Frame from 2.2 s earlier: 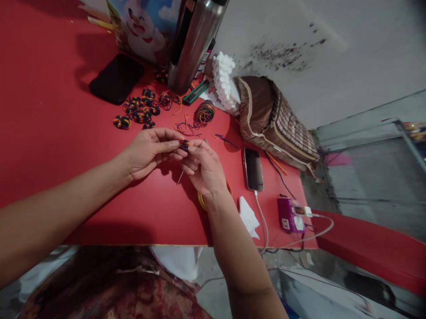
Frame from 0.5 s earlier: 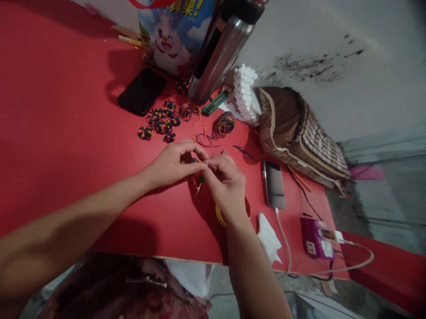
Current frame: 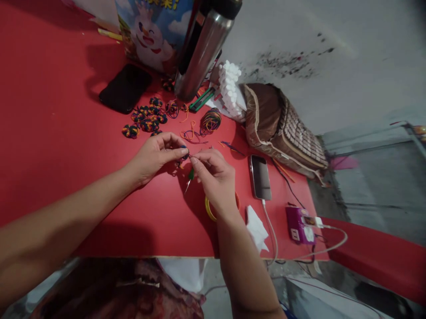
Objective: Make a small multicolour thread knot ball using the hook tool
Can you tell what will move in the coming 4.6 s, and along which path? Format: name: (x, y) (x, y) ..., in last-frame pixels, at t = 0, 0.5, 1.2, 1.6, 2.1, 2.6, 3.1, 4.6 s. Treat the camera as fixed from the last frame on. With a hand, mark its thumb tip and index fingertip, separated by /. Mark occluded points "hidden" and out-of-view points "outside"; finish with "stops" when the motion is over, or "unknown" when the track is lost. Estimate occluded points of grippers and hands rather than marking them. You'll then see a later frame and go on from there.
small multicolour thread knot: (184, 154) (183, 150) (188, 153) (189, 154) (192, 159) (188, 161) (189, 159) (190, 155)
left hand: (193, 152)/(184, 149) (192, 153)/(185, 144) (195, 158)/(197, 148) (193, 156)/(194, 149) (198, 157)/(187, 154) (194, 162)/(197, 152) (194, 164)/(193, 155) (192, 156)/(194, 149)
right hand: (191, 158)/(190, 162) (190, 158)/(191, 164) (203, 154)/(199, 159) (202, 158)/(200, 165) (205, 163)/(204, 170) (203, 162)/(203, 172) (200, 163)/(199, 168) (204, 155)/(203, 162)

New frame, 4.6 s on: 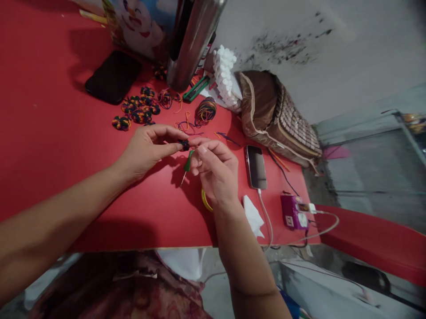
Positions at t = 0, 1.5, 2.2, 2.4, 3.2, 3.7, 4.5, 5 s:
small multicolour thread knot: (184, 145) (181, 151) (180, 152) (177, 151) (179, 156) (180, 158) (181, 158) (181, 154)
left hand: (187, 147)/(188, 139) (181, 162)/(187, 146) (184, 159)/(183, 149) (183, 159)/(182, 150) (187, 166)/(185, 155) (191, 163)/(184, 157) (186, 163)/(182, 157) (186, 165)/(187, 150)
right hand: (199, 145)/(198, 152) (195, 147)/(198, 158) (190, 153)/(190, 160) (190, 151)/(192, 159) (199, 146)/(199, 157) (196, 146)/(194, 156) (195, 146)/(198, 157) (204, 144)/(205, 155)

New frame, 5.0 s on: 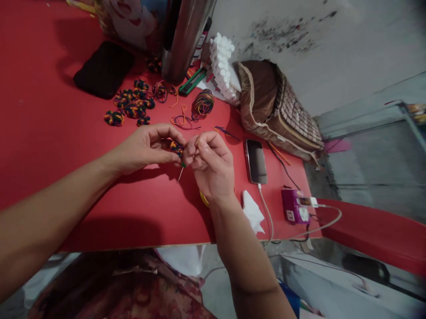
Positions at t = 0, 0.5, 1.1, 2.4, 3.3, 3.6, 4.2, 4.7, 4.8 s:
left hand: (182, 159)/(183, 144) (181, 156)/(179, 150) (180, 153)/(179, 141) (185, 147)/(186, 150) (189, 148)/(182, 148) (182, 148)/(172, 150) (181, 144)/(179, 133) (182, 145)/(181, 142) (182, 144)/(181, 143)
right hand: (200, 137)/(201, 148) (196, 139)/(198, 148) (202, 135)/(203, 143) (185, 134)/(189, 144) (180, 144)/(183, 148) (179, 142)/(183, 148) (174, 143)/(180, 147) (179, 142)/(180, 143) (179, 143)/(180, 142)

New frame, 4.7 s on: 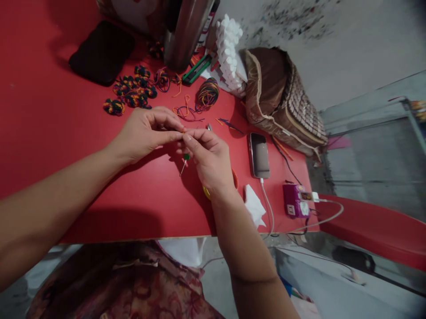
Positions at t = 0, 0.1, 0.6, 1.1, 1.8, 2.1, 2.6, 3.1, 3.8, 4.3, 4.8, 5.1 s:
small multicolour thread knot: (183, 133) (183, 133) (181, 137) (180, 137) (178, 140) (186, 138) (185, 134) (186, 130) (183, 133) (181, 135) (184, 134) (186, 130)
left hand: (185, 137)/(184, 133) (185, 135)/(184, 135) (183, 136)/(181, 134) (185, 134)/(181, 134) (188, 141)/(179, 134) (188, 138)/(179, 133) (184, 139)/(178, 132) (189, 133)/(180, 131) (182, 133)/(175, 128) (180, 129)/(176, 128) (182, 133)/(180, 130) (186, 135)/(185, 126)
right hand: (182, 133)/(183, 134) (182, 134)/(183, 134) (184, 134)/(179, 129) (184, 134)/(182, 142) (178, 135)/(184, 136) (190, 125)/(190, 136) (188, 125)/(191, 133) (185, 127)/(191, 134) (189, 131)/(196, 133) (192, 135)/(182, 130) (186, 134)/(187, 136) (187, 134)/(189, 135)

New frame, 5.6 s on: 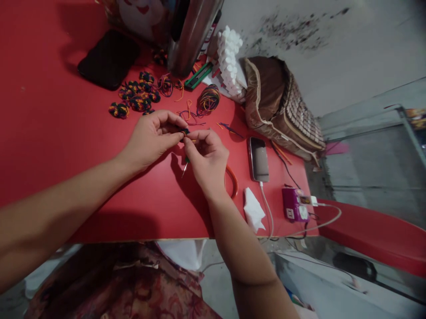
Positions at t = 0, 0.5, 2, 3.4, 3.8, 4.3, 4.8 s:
small multicolour thread knot: (185, 134) (180, 134) (182, 141) (183, 138) (179, 145) stops
left hand: (185, 136)/(185, 130) (181, 135)/(182, 119) (185, 137)/(188, 135) (181, 134)/(190, 136) (181, 138)/(185, 140) (182, 144)/(185, 147) (179, 147)/(177, 148)
right hand: (184, 138)/(187, 137) (186, 139)/(188, 142) (187, 140)/(185, 140) (196, 133)/(197, 141) (195, 133)/(195, 144) (200, 130)/(201, 140) (200, 130)/(201, 142)

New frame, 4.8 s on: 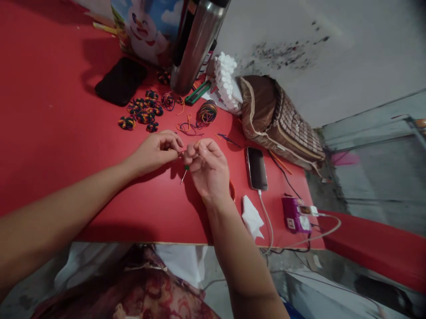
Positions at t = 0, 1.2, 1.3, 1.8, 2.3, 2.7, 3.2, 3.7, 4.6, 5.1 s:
small multicolour thread knot: (181, 155) (177, 146) (178, 147) (175, 151) (178, 151) (180, 154) stops
yellow and red handled scissors: (232, 190) (215, 174) (217, 174) (223, 178) (215, 194) (209, 191) stops
left hand: (179, 155)/(178, 157) (184, 143)/(180, 144) (183, 145)/(180, 146) (184, 140)/(180, 144) (180, 143)/(183, 145) (180, 151)/(186, 147) (181, 153)/(188, 148) (180, 154)/(188, 149) (179, 159)/(187, 151) (179, 159)/(187, 151)
right hand: (197, 141)/(198, 151) (217, 193)/(220, 175) (218, 188)/(223, 175) (206, 193)/(221, 172) (204, 204)/(215, 187) (198, 198)/(208, 185) stops

